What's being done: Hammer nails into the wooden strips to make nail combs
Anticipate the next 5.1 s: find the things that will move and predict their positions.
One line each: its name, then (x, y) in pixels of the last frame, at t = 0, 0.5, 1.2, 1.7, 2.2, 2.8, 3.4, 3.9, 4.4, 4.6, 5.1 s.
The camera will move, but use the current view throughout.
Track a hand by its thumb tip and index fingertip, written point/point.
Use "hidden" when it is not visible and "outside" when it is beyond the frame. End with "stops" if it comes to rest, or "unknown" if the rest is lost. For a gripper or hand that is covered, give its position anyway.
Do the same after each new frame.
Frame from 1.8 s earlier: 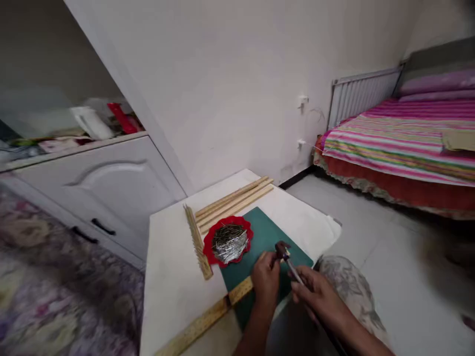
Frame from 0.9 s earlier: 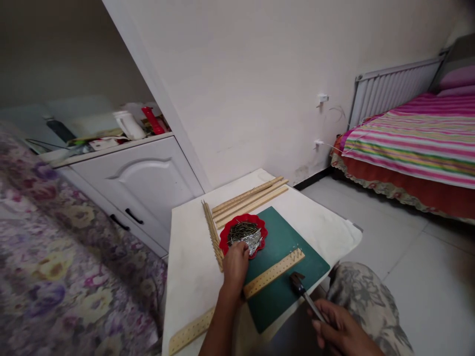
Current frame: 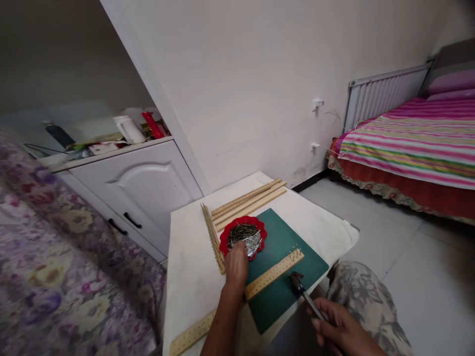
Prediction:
claw hammer: (311, 304) (310, 302) (311, 299) (321, 295) (327, 292) (326, 293) (322, 289) (303, 274) (307, 286) (307, 304) (307, 304)
steel nail: hidden hidden (260, 259) (306, 308) (289, 278) (285, 253) (285, 254) (283, 257) (285, 256) stops
left hand: (244, 249)/(245, 251) (247, 251)/(248, 253) (256, 268)/(259, 271) (302, 311)/(300, 309) (292, 278)/(292, 280) (285, 254)/(287, 257) (285, 255)/(288, 258) (281, 258)/(285, 264) (284, 259)/(288, 262) (273, 259)/(277, 258) (240, 255)/(242, 258)
right hand: (308, 318)/(308, 318) (308, 319)/(308, 318) (308, 312)/(308, 312) (312, 303)/(313, 296) (318, 295)/(318, 294) (318, 297)/(317, 296) (315, 294)/(315, 294) (295, 276)/(295, 277) (301, 295)/(302, 297) (305, 314)/(308, 321) (304, 321)/(304, 323)

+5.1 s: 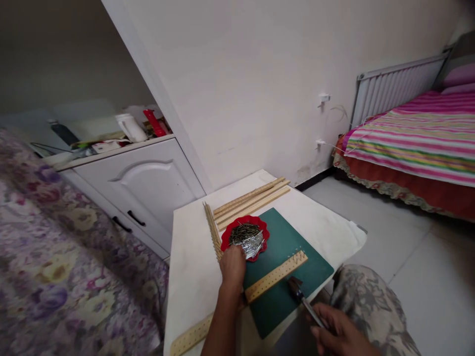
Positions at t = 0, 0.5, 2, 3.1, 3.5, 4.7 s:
claw hammer: (311, 311) (311, 310) (336, 313) (341, 310) (331, 299) (328, 302)
steel nail: hidden hidden (318, 314) (292, 258) stops
left hand: (241, 255)/(244, 258) (244, 252)/(246, 255) (319, 319)/(315, 318) (292, 263)/(295, 265) stops
right hand: (308, 328)/(308, 330) (308, 329)/(307, 328) (324, 314)/(324, 306) (333, 317)/(332, 312) (327, 305)/(323, 304) (325, 311)/(322, 312)

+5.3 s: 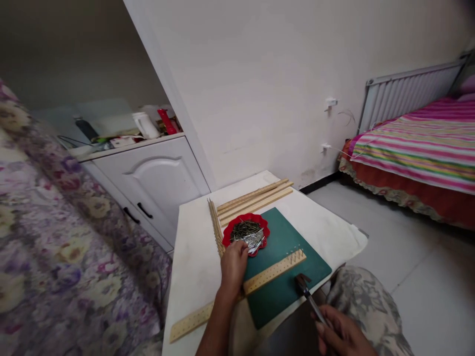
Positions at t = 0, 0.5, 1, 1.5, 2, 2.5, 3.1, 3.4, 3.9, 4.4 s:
claw hammer: (316, 310) (314, 309) (312, 309) (310, 308) (302, 314) (315, 318) (318, 311) (318, 311) (318, 311) (298, 276)
steel nail: hidden hidden hidden hidden (288, 322) (296, 318) (280, 257) stops
left hand: (248, 249)/(250, 251) (245, 250)/(246, 251) (245, 251)/(247, 253) (248, 246)/(251, 248) (288, 328)/(292, 337) (294, 315)/(296, 318) (280, 256)/(283, 259) stops

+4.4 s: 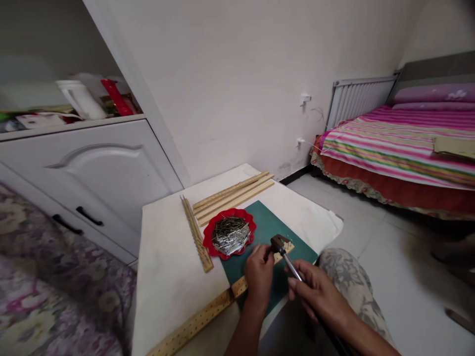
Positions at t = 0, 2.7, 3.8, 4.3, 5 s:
claw hammer: (294, 271) (302, 304) (313, 289) (314, 293) (301, 276)
steel nail: hidden (244, 250) (283, 285) (277, 254) (276, 256)
left hand: (270, 253)/(274, 254) (246, 262)/(248, 265) (285, 284)/(285, 286) (275, 256)/(279, 261) (274, 256)/(278, 261)
right hand: (287, 278)/(288, 276) (301, 319)/(300, 317) (307, 300)/(306, 297) (306, 300)/(304, 298) (295, 286)/(293, 283)

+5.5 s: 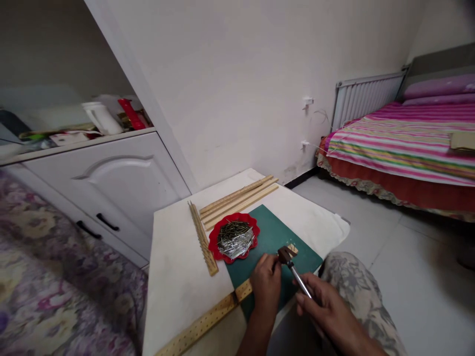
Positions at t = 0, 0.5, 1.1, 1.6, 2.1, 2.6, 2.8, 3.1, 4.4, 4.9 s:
claw hammer: (301, 283) (308, 308) (309, 308) (309, 308) (310, 306) (319, 303) (326, 301) (323, 305) (307, 291) (293, 279)
steel nail: hidden hidden hidden hidden hidden (307, 328) (306, 320) (295, 306) (274, 257) (271, 260)
left hand: (277, 262)/(282, 265) (275, 266)/(281, 267) (237, 254)/(238, 256) (238, 253)/(238, 256) (244, 252)/(246, 257) (301, 329)/(304, 334) (307, 324)/(306, 324) (289, 299)/(291, 302) (272, 259)/(276, 261) (270, 260)/(273, 267)
right hand: (295, 294)/(295, 291) (306, 322)/(307, 325) (308, 325)/(306, 327) (307, 324)/(306, 326) (308, 326)/(307, 322) (313, 320)/(312, 311) (316, 312)/(314, 300) (315, 311)/(312, 306) (301, 302)/(300, 297) (285, 287)/(285, 284)

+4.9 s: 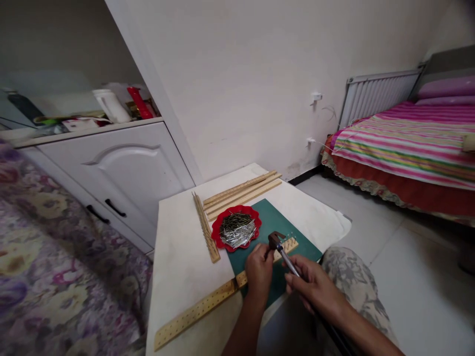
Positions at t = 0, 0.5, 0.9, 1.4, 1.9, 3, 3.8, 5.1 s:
claw hammer: (292, 268) (302, 289) (299, 301) (300, 300) (301, 301) (319, 285) (318, 287) (297, 273)
steel nail: hidden hidden hidden hidden hidden (298, 299) (274, 254) (276, 255)
left hand: (270, 251)/(273, 257) (271, 254)/(275, 253) (246, 248)/(250, 248) (238, 245)/(239, 245) (239, 241)/(240, 242) (299, 301)/(296, 301) (274, 254)/(277, 258) (274, 254)/(277, 258)
right hand: (284, 275)/(284, 272) (296, 300)/(296, 297) (298, 317)/(298, 319) (298, 317)/(299, 318) (298, 318)/(298, 318) (309, 295)/(310, 286) (310, 292)/(308, 288) (289, 283)/(290, 279)

